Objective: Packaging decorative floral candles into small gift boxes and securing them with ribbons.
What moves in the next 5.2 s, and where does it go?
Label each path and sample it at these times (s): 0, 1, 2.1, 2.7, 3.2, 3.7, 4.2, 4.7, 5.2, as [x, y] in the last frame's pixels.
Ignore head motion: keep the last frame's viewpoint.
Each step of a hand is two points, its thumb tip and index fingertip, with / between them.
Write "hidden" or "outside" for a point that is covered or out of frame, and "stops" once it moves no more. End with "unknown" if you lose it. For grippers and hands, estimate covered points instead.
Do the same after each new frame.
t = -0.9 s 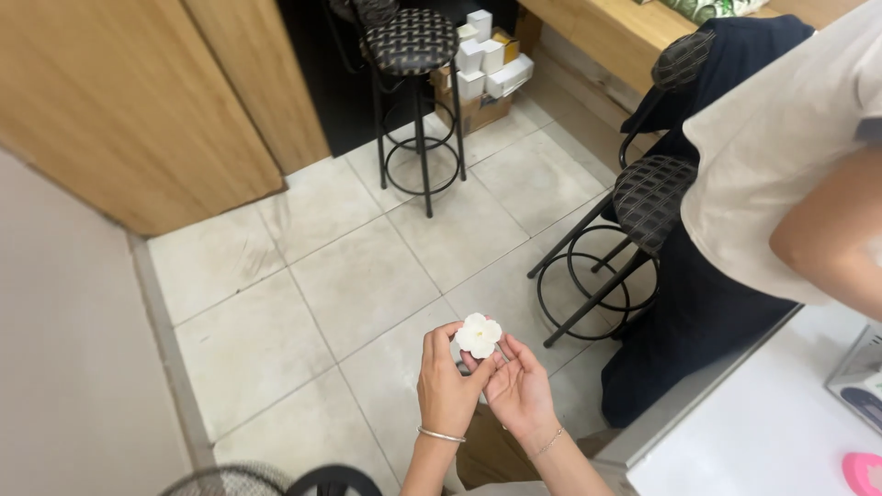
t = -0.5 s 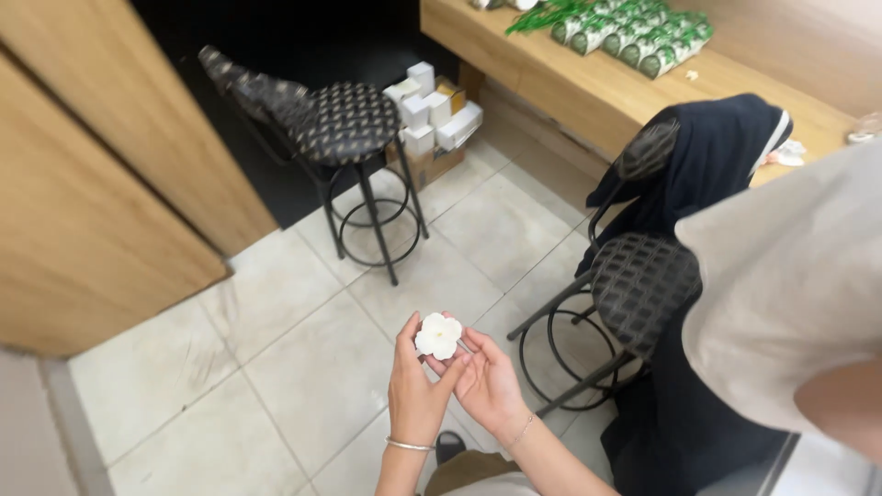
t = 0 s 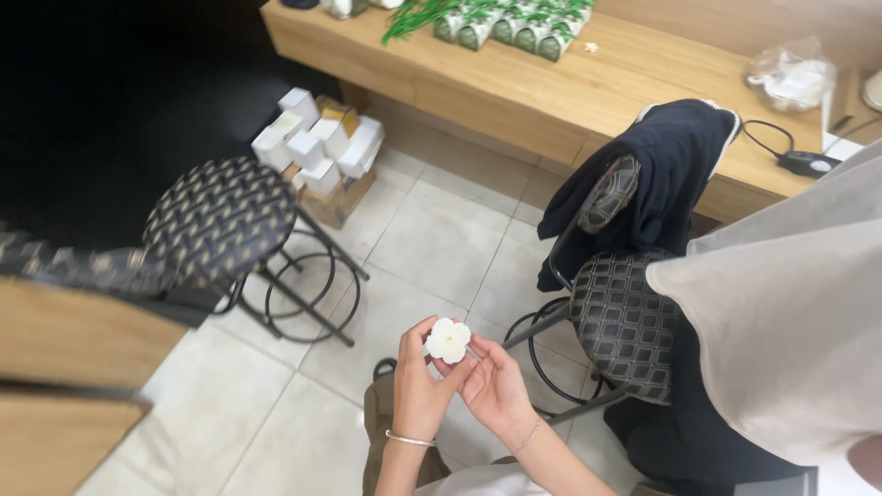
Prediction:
white five-petal flower candle: [448, 340] [545, 108] [643, 44] [649, 42] [636, 51] [632, 50] [632, 50] hidden hidden
left hand: [467, 360]/[432, 316] [553, 89]/[546, 64] [628, 18]/outside [615, 11]/[608, 10] [618, 10]/[610, 9] [617, 0]/outside [545, 15]/[522, 10] [404, 96]/[382, 102] [338, 236]/[328, 251]
right hand: [479, 336]/[456, 328] [576, 73]/[561, 72] [664, 16]/[663, 23] [664, 20]/[666, 24] [652, 32]/[653, 35] [636, 27]/[638, 29] [550, 12]/[544, 14] [412, 79]/[409, 84] [318, 214]/[318, 222]

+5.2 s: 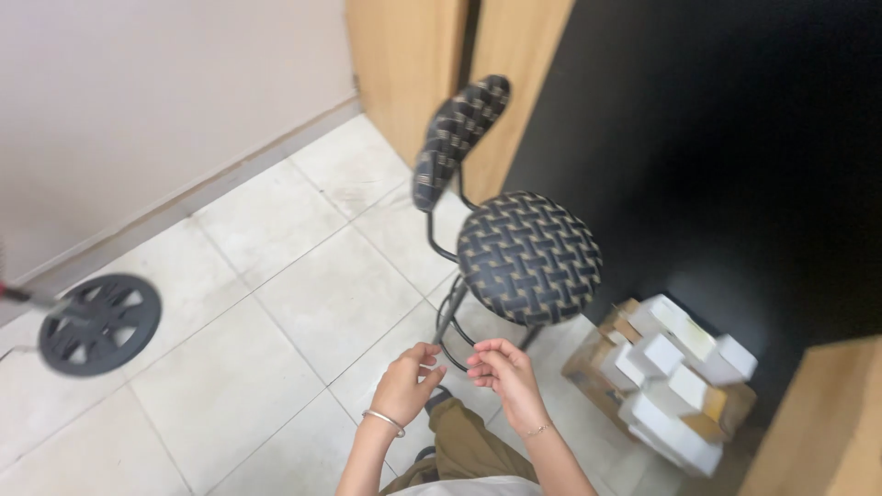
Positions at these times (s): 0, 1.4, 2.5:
left hand: [442, 369]/[436, 353] outside outside
right hand: [486, 353]/[478, 351] outside outside

